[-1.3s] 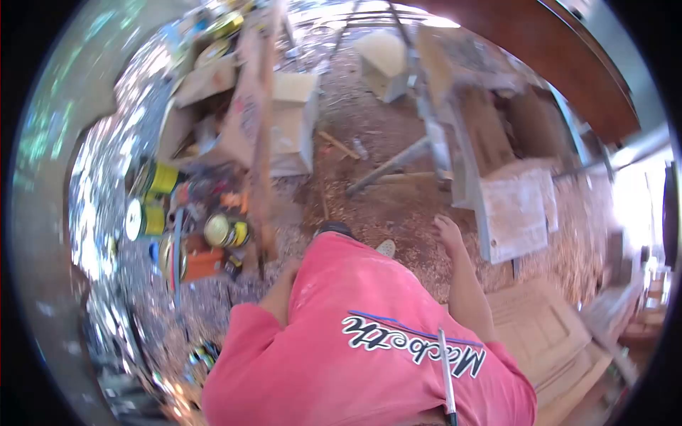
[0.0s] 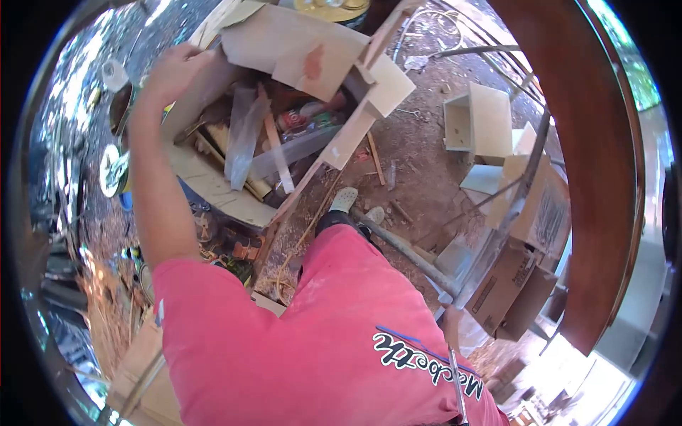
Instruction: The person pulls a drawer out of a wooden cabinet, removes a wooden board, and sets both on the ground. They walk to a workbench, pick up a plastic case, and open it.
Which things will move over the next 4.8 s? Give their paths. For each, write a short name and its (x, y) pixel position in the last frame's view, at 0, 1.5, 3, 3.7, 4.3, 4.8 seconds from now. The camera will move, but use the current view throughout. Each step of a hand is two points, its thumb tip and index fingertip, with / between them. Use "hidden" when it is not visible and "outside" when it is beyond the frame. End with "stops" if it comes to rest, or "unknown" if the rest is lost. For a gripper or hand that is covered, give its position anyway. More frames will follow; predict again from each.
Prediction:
yellow-green roll with clear plastic wrap: (234, 158) (180, 150) (315, 240) hidden hidden hidden
left hand: (211, 64)/(199, 65) (186, 128)/(186, 127) (347, 231)/(328, 179) (332, 266)/(321, 264) (464, 274)/(452, 271) (479, 273)/(470, 264)
right hand: (445, 302)/(454, 302) (444, 305)/(448, 308) (440, 319)/(448, 317) (356, 366)/(354, 364) (366, 372)/(361, 371) (419, 385)/(414, 384)

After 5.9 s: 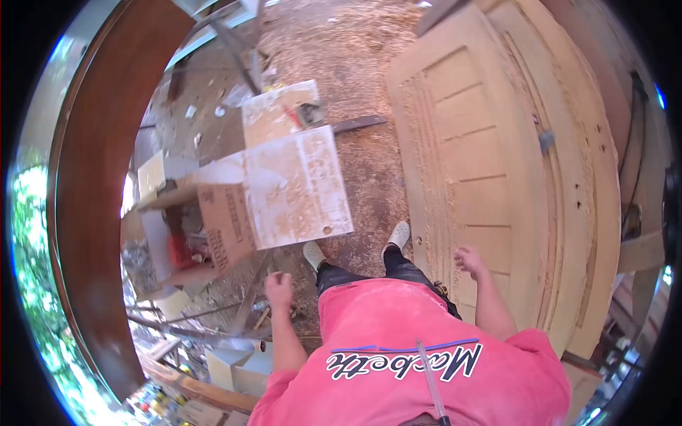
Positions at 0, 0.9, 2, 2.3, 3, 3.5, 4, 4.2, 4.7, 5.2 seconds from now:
left hand: (287, 279)/(282, 278) (334, 161)/(335, 171) outside outside outside outside outside outside outside unknown
right hand: (458, 250)/(456, 250) (464, 151)/(462, 155) outside outside outside outside outside outside outside outside

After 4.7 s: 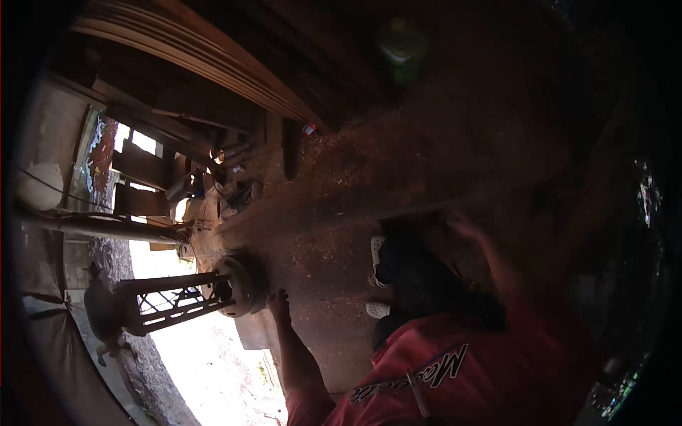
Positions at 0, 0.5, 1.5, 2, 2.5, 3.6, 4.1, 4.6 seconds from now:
left hand: (284, 291)/(284, 292) (315, 170)/(316, 175) (363, 2)/(361, 1) (409, 12)/(407, 12) outside outside outside outside
right hand: (450, 221)/(450, 220) (473, 233)/(473, 239) (513, 63)/(510, 70) (534, 79)/(531, 82) (507, 10)/(506, 14) outside outside outside

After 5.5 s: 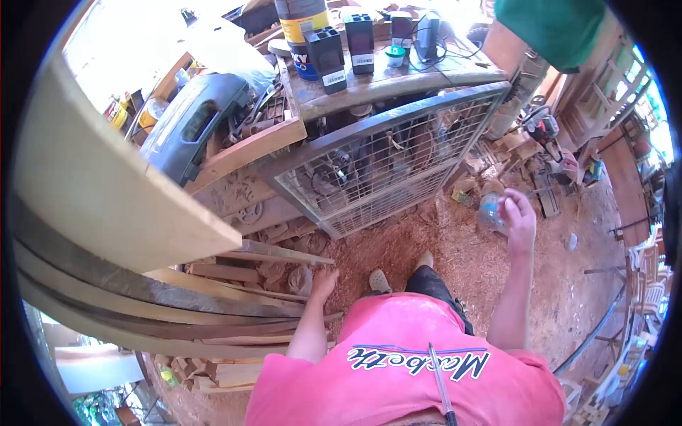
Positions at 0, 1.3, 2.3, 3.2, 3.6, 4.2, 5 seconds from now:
dark gray plastic tool case: (192, 122) (187, 112) (169, 108) (162, 109) (160, 106) (184, 120) (199, 127)
left hand: (336, 275)/(333, 280) (209, 140)/(198, 151) (172, 130)/(150, 141) (157, 132)/(129, 143) (152, 125)/(126, 141) (191, 141)/(174, 152) (185, 186)/(192, 190)
right hand: (507, 201)/(503, 194) (402, 93)/(392, 86) (388, 92)/(384, 90) (391, 87)/(387, 84) (391, 90)/(386, 86) (389, 89)/(385, 86) (294, 85)/(280, 81)

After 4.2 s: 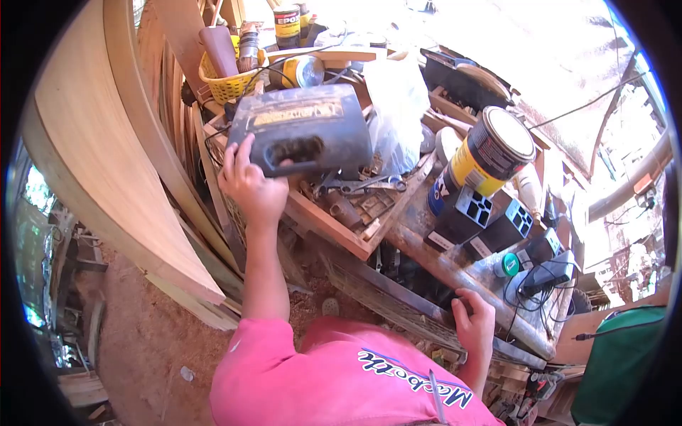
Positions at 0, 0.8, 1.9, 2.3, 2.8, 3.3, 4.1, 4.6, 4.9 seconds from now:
dark gray plastic tool case: (300, 130) (304, 154) (295, 147) (301, 139) (307, 130) (298, 132) (303, 144) (311, 148) (312, 149)
small gray rectangular block: hidden hidden (285, 132) (285, 132) (285, 132) (275, 102) hidden hidden hidden
left hand: (284, 161)/(260, 158) (239, 197)/(245, 200) (210, 126)/(215, 127) (216, 115)/(216, 111) (285, 139)/(278, 96) (274, 95)/(259, 94) (264, 158)/(251, 141) (258, 207)/(249, 191) (259, 203)/(252, 171)
right hand: (459, 302)/(461, 295) (386, 250)/(389, 220) (405, 296)/(407, 285) (404, 293)/(407, 281) (404, 292)/(407, 282) (400, 293)/(403, 282) (405, 292)/(409, 282) stops

